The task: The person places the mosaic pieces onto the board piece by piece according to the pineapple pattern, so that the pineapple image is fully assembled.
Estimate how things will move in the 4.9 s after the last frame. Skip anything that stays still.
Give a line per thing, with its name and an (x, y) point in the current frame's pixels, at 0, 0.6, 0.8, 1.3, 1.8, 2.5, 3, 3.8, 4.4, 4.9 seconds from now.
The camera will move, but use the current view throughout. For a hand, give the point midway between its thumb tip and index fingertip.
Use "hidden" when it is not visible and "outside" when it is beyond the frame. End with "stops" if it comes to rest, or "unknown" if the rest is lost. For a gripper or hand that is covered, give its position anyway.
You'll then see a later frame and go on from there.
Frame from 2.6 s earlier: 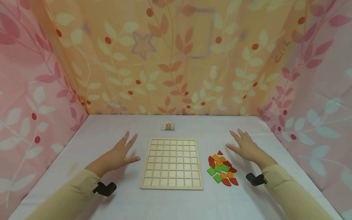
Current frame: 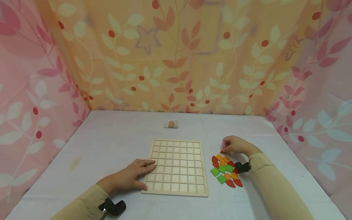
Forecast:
red triangle piece: (222, 152) (194, 142) (185, 142) (176, 145) stops
right hand: (223, 151) (194, 141) (185, 141) (176, 144) (175, 145) (183, 141) (206, 141) (216, 157) stops

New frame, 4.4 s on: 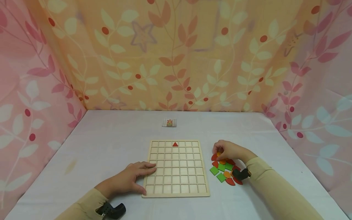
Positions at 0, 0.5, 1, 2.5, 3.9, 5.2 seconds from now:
red quarter-circle piece: (215, 157) (214, 156) (208, 149) (169, 149) stops
right hand: (216, 158) (216, 156) (208, 149) (168, 147) stops

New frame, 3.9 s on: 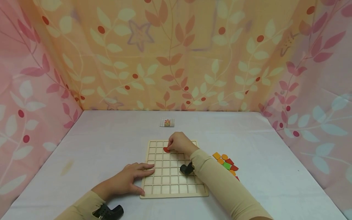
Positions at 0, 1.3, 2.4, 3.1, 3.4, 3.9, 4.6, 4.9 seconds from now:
orange square piece: (217, 156) (217, 156) (217, 156) (217, 156) (217, 156) (218, 155) (203, 147) (190, 146)
right hand: (167, 150) (166, 150) (206, 143) (216, 157) (216, 158) (217, 159) (203, 147) (190, 145)

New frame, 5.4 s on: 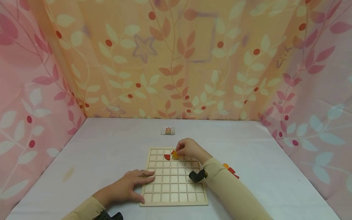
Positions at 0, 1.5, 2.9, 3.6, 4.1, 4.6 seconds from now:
red quarter-circle piece: (230, 170) (230, 170) (230, 170) (231, 169) (215, 159) (197, 156)
right hand: (176, 153) (183, 152) (228, 169) (229, 172) (214, 164) (197, 159)

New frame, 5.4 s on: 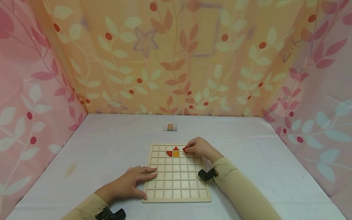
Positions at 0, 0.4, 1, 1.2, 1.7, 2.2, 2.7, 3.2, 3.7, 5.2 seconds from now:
red quarter-circle piece: (216, 169) (216, 169) (216, 169) (216, 169) (216, 169) (216, 169) (216, 169) (218, 169) (213, 160) (171, 160)
right hand: (185, 152) (182, 151) (183, 153) (183, 154) (197, 148) (213, 159) (217, 170) (218, 172) (210, 163) (170, 158)

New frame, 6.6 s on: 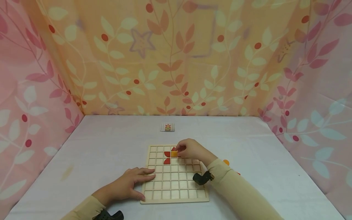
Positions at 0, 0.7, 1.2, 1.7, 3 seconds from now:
orange circle piece: (226, 163) (226, 163) (226, 162) (226, 162) (190, 156)
right hand: (176, 154) (210, 154) (225, 161) (226, 164) (190, 155)

